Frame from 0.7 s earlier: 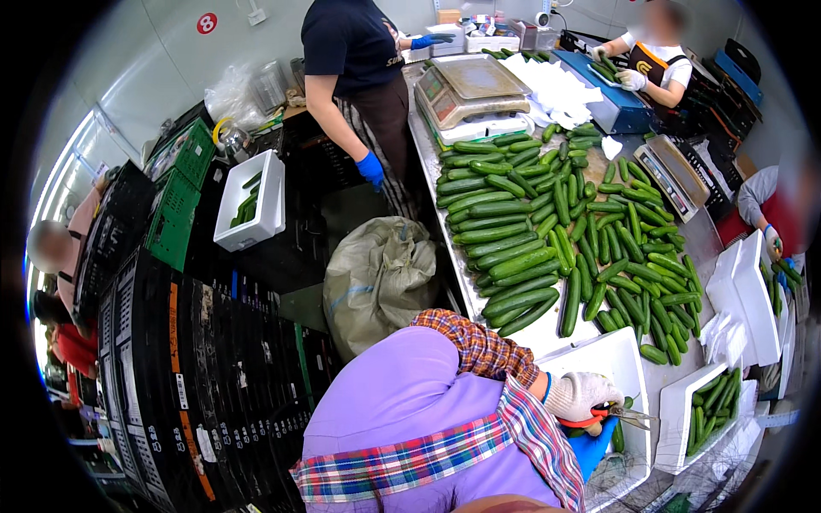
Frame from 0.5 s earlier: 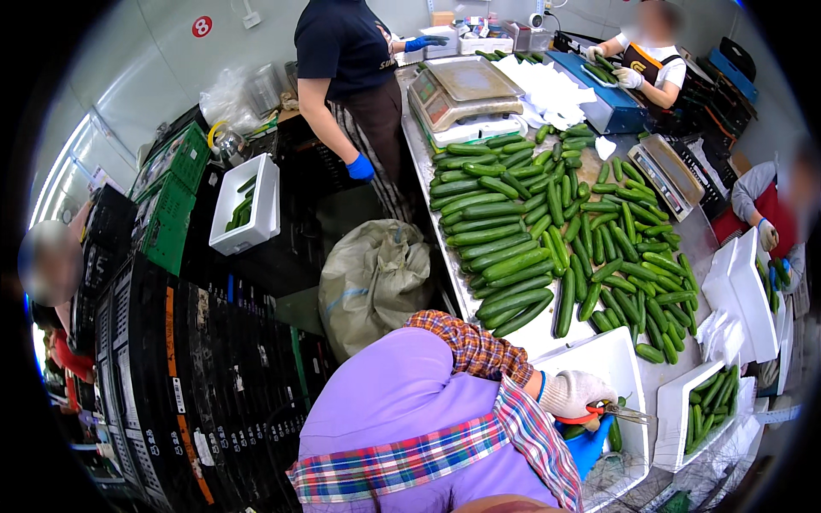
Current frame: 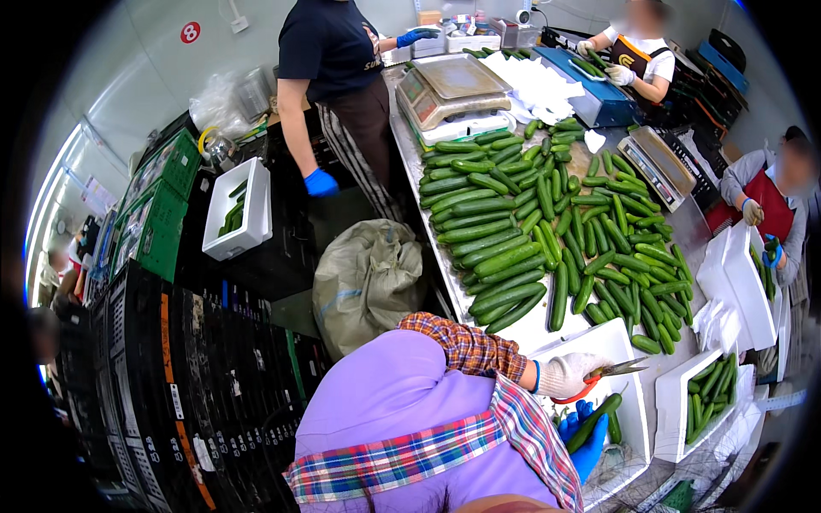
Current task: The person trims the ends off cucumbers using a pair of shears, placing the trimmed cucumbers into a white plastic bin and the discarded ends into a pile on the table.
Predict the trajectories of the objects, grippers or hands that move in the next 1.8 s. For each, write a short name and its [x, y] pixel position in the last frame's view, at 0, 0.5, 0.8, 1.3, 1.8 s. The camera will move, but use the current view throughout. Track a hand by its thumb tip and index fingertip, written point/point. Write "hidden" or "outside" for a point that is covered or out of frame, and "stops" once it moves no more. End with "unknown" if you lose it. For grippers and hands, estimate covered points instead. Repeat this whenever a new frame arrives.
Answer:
orange-handled shears: [600, 373] [608, 385] [602, 366] [579, 397] [575, 397]
green cucumber: [594, 422] [589, 422] [590, 441] [600, 441] [598, 442]
left hand: [592, 383]/[606, 367] [606, 408]/[610, 385] [596, 385]/[607, 368] [564, 401]/[590, 388] [561, 395]/[583, 389]
right hand: [606, 416]/[591, 403] [585, 420]/[583, 414] [600, 439]/[597, 424] [598, 446]/[610, 432] [595, 444]/[608, 432]

